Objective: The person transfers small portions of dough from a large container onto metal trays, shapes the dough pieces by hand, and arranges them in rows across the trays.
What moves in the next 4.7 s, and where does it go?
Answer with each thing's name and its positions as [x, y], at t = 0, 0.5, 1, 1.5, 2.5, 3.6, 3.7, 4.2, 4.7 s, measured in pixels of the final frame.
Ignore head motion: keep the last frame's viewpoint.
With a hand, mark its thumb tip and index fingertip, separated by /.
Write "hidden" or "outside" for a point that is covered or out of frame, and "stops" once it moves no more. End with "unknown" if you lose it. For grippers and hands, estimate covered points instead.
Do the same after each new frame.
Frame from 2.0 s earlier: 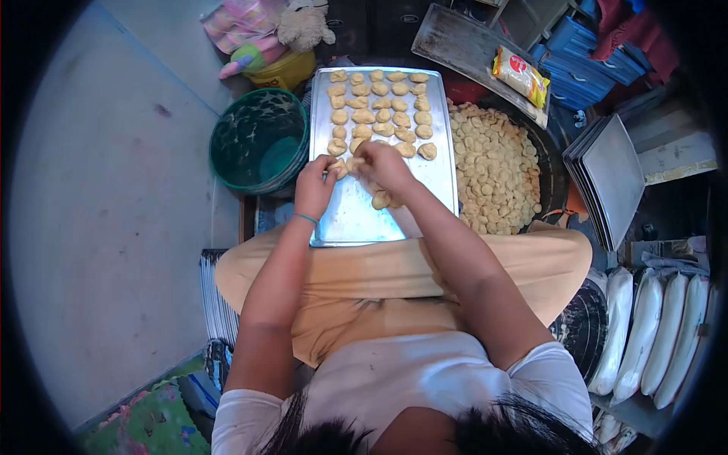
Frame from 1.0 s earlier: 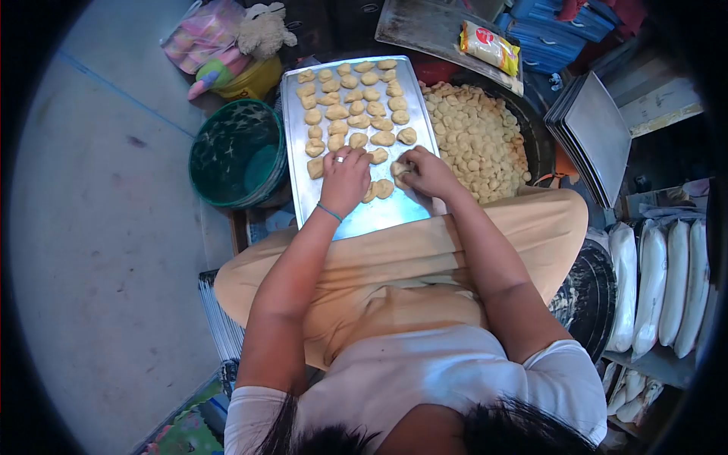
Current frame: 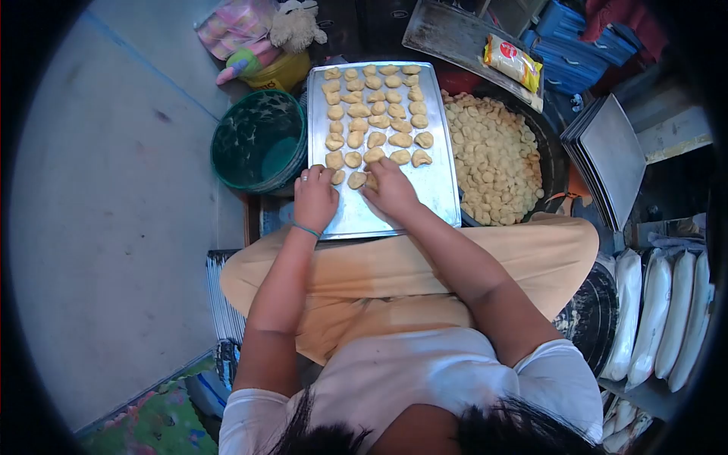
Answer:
handful of dough pieces: hidden hidden hidden [520, 162] [376, 205] [351, 203] [352, 202] [346, 210] [335, 223]
left hand: [331, 188]/[331, 173] [365, 191]/[374, 172] [420, 203]/[431, 190] [442, 192]/[439, 174] [353, 189]/[371, 181] [326, 183]/[350, 175] [327, 182]/[352, 175] [317, 198]/[341, 184] [307, 211]/[334, 196]
right hand: [368, 184]/[367, 174] [445, 156]/[450, 142] [481, 214]/[490, 196] [517, 163]/[525, 151] [421, 166]/[425, 158] [408, 183]/[407, 176] [419, 183]/[416, 175] [396, 180]/[400, 172] [419, 188]/[427, 171]

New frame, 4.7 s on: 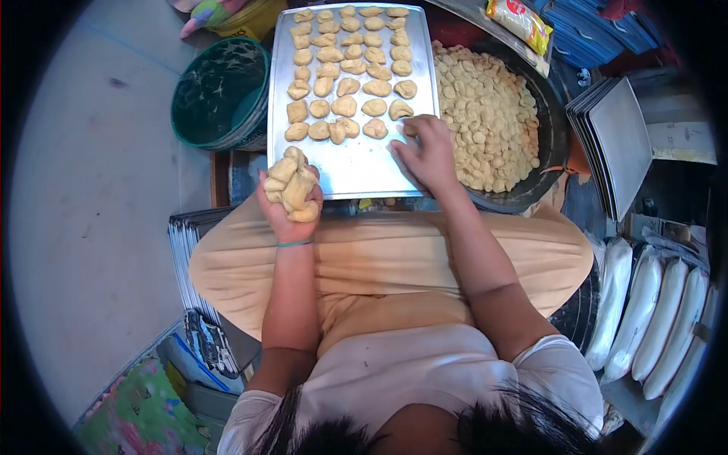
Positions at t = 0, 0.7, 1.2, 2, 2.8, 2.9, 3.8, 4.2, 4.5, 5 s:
handful of dough pieces: [292, 185] [306, 174] [282, 175] [281, 178] [291, 185] [300, 188] [328, 192] [341, 203] [338, 199] [336, 195]
left hand: [260, 172]/[291, 153] [273, 163]/[309, 146] [247, 166]/[280, 143] [249, 168]/[271, 154] [262, 166]/[288, 156] [272, 166]/[301, 156] [306, 166]/[334, 158] [323, 169]/[355, 162] [318, 167]/[348, 158] [316, 164]/[345, 155]
right hand: [395, 145]/[406, 125] [400, 208]/[401, 208] [415, 230]/[409, 229] [345, 145]/[343, 124] [307, 154]/[307, 140] [302, 163]/[301, 154] [378, 164]/[381, 146] [392, 156]/[396, 142] [407, 148]/[409, 127] [402, 104]/[409, 78]

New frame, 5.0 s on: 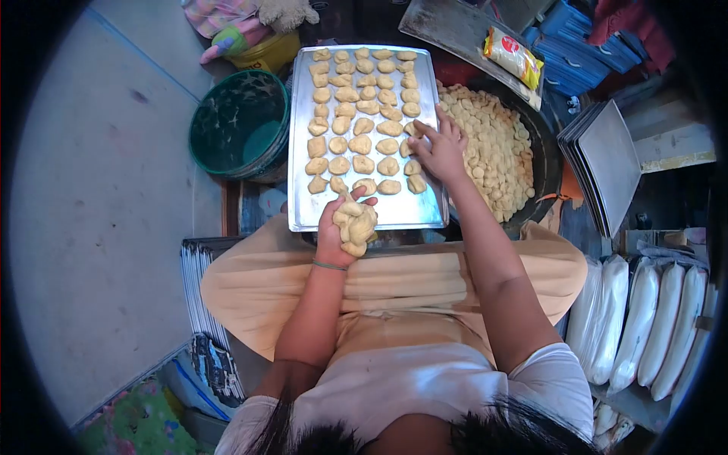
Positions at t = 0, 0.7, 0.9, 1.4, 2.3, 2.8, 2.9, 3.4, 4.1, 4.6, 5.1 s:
handful of dough pieces: [355, 225] [348, 221] [337, 230] [283, 239] [316, 221] [316, 230] [312, 230] [329, 232] [349, 248] [359, 246] [340, 244]
left hand: [337, 197]/[363, 189] [328, 193]/[356, 188] [316, 196]/[340, 189] [255, 222]/[273, 214] [298, 195]/[320, 197] [294, 205]/[315, 205] [291, 206]/[312, 205] [307, 206]/[329, 203] [342, 221]/[362, 218] [364, 218]/[370, 203] [340, 214]/[345, 210]
right hand: [412, 143]/[418, 119] [389, 75]/[398, 59] [334, 232]/[315, 210] [314, 212]/[309, 204] [350, 207]/[348, 202] [347, 193]/[344, 185] [346, 186]/[341, 181] [353, 207]/[348, 198] [375, 211]/[379, 206] [379, 217]/[382, 196] [392, 205]/[395, 188]

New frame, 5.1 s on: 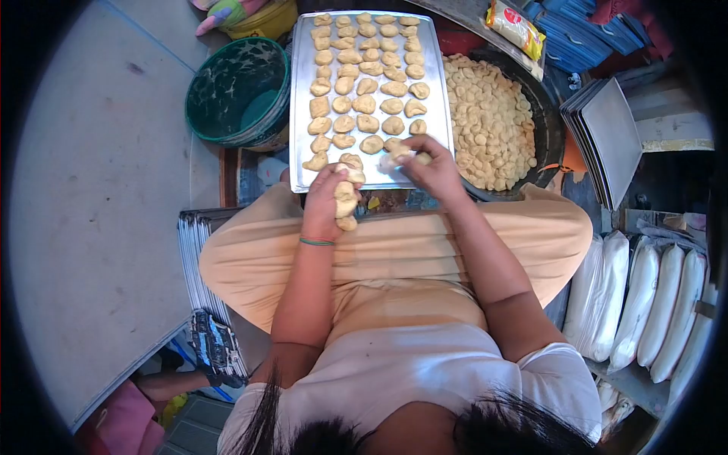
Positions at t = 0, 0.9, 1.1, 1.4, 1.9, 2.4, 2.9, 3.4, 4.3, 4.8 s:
metal baking tray: hidden hidden hidden hidden hidden hidden hidden hidden [201, 304] [231, 277]
handful of dough pieces: [346, 201] [370, 203] [368, 200] [383, 209] [386, 208] [387, 207] [384, 201] [384, 194] [397, 187] hidden
left hand: [346, 170]/[351, 167] [373, 174]/[381, 170] [358, 164]/[376, 172] [382, 166]/[395, 177] [395, 173]/[403, 177] [395, 173]/[404, 177] [390, 169]/[399, 171] [391, 158]/[401, 163] [344, 178]/[310, 141] [226, 270]/[214, 265]
right hand: [400, 162]/[402, 144] [405, 166]/[409, 162] [401, 169]/[403, 164] [416, 164]/[416, 161] [424, 162]/[431, 152] [433, 133]/[433, 121] [420, 109]/[423, 95] [414, 51]/[416, 41] [400, 148]/[372, 157] [465, 124]/[444, 120]

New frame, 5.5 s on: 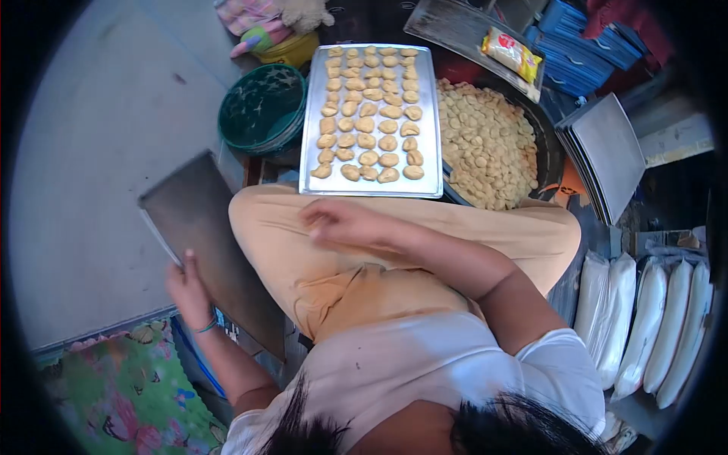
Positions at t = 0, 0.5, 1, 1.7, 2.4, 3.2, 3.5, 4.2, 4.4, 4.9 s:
metal baking tray: [214, 250] [303, 120] [310, 155] [369, 121] [366, 125] [358, 99] stops
left hand: [187, 249]/[190, 261] [315, 118]/[306, 84] [374, 163]/[357, 133] [301, 134]/[299, 128] [304, 135]/[302, 131] [471, 108]/[465, 101] [477, 106]/[468, 97] [481, 111]/[471, 97] [487, 143]/[475, 126] [483, 155]/[473, 131]
right hand: [311, 237]/[300, 217] [282, 221]/[269, 168] [305, 186]/[303, 179] [413, 111]/[437, 88] [360, 96]/[380, 74] [491, 128]/[499, 127] [487, 117]/[500, 106] [490, 120]/[503, 114] [481, 150]/[484, 136] [479, 154]/[488, 140]

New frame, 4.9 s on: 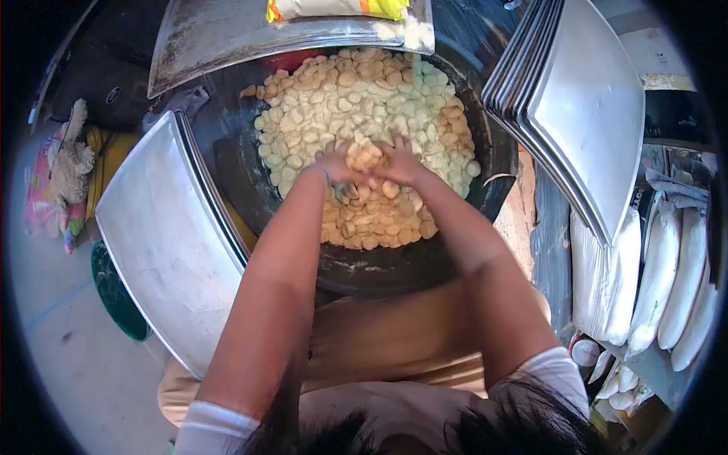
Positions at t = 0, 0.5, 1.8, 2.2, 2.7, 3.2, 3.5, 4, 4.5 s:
heap of dough pieces: [364, 157] [372, 159] [182, 295] stops
small dough piece: hidden hidden [114, 287] [102, 238] [96, 237] hidden hidden hidden [94, 231]
small dough piece: hidden hidden hidden [127, 213] [116, 191] stops
small dough piece: hidden hidden hidden hidden hidden hidden [141, 179] [118, 193] [118, 193]
left hand: [370, 185]/[347, 137] [368, 173]/[363, 142] [124, 279]/[118, 257] [114, 228]/[103, 213] [105, 225]/[102, 219] [114, 217]/[108, 201] [131, 227]/[124, 214] [103, 253]/[105, 245] [130, 265]/[126, 239]
right hand: [367, 180]/[376, 137] [372, 179]/[373, 138] [146, 286]/[131, 250] [125, 214]/[125, 197] [112, 201]/[113, 184] [117, 202]/[106, 189] [144, 188]/[139, 169] [126, 241]/[119, 220] [147, 190]/[140, 177]

